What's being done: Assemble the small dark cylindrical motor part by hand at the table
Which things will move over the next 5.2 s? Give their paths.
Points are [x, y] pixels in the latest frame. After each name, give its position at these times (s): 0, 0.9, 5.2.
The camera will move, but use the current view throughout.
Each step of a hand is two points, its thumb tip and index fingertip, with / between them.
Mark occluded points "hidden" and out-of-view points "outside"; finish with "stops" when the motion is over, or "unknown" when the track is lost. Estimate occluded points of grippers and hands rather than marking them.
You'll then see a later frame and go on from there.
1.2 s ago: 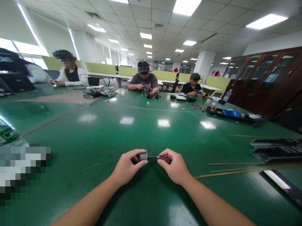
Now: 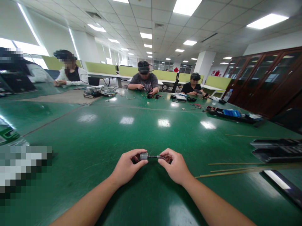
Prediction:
right hand: [161, 159]/[161, 158] [160, 158]/[161, 157] [157, 180]/[152, 164]

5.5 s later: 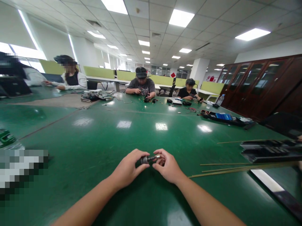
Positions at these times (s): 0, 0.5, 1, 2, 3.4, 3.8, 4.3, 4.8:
left hand: [147, 165]/[149, 156] [145, 169]/[147, 161] stops
right hand: [153, 166]/[154, 154] [151, 169]/[149, 161] [151, 169]/[149, 164] stops

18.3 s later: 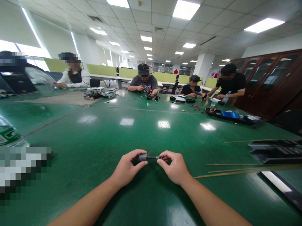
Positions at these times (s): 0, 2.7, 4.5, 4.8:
small dark cylindrical motor rotor with shaft: [144, 158] [52, 195] [103, 148] [143, 159]
right hand: [160, 160]/[159, 159] [153, 183]/[146, 173] [152, 182]/[147, 168] [155, 169]/[157, 153]

